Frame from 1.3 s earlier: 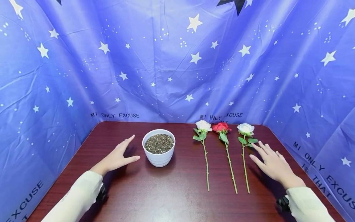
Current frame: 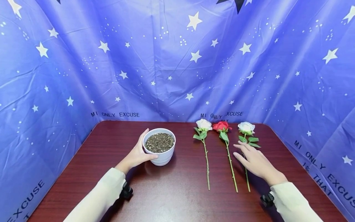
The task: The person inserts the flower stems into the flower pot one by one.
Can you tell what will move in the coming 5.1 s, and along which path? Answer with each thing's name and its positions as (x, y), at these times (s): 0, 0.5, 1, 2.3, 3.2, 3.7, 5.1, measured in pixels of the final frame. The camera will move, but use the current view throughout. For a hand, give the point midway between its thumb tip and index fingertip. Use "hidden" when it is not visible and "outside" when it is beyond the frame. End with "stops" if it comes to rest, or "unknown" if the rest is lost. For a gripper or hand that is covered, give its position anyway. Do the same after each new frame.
pale pink rose: (204, 139) (204, 139) (204, 139) (206, 140) (203, 122) (202, 110) (180, 86)
right hand: (237, 151) (225, 155) (214, 158) (209, 155) (207, 139) (203, 128) (173, 104)

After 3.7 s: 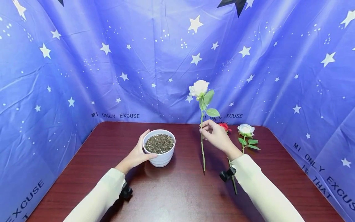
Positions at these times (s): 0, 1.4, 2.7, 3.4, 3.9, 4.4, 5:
pale pink rose: (202, 111) (180, 87) (153, 99) (155, 103) (154, 106) stops
right hand: (203, 129) (174, 105) (154, 115) (154, 121) (154, 124) stops

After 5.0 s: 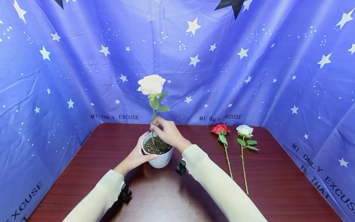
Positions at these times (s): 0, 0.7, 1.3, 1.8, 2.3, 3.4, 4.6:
right hand: (153, 128) (154, 127) (153, 125) (160, 127) (180, 129) (226, 146) (228, 157)

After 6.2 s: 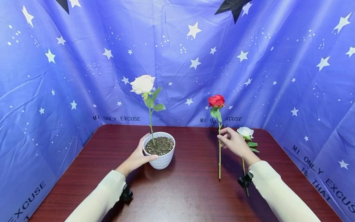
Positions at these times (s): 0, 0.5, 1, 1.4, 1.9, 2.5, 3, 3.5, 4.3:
red rose: (219, 121) (211, 111) (199, 102) (192, 96) (180, 86) (170, 93) (166, 99) (166, 103) (160, 108)
right hand: (222, 136) (212, 127) (199, 120) (192, 114) (180, 105) (170, 108) (166, 113) (166, 117) (162, 123)

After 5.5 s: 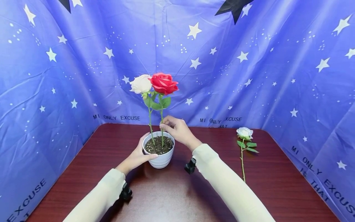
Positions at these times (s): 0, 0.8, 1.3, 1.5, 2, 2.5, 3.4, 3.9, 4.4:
right hand: (163, 126) (163, 126) (163, 125) (164, 125) (165, 125) (165, 128) (166, 132) (164, 130) (170, 130)

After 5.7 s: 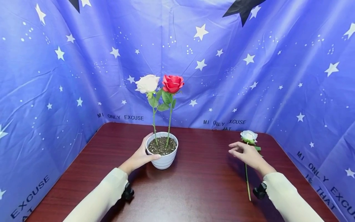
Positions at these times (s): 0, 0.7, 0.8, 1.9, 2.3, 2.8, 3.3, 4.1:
white rose: (247, 144) (247, 144) (247, 144) (242, 152) (239, 149) (236, 139) (231, 124) (231, 103)
right hand: (232, 150) (249, 164) (249, 165) (245, 168) (241, 162) (237, 153) (231, 145) (223, 129)

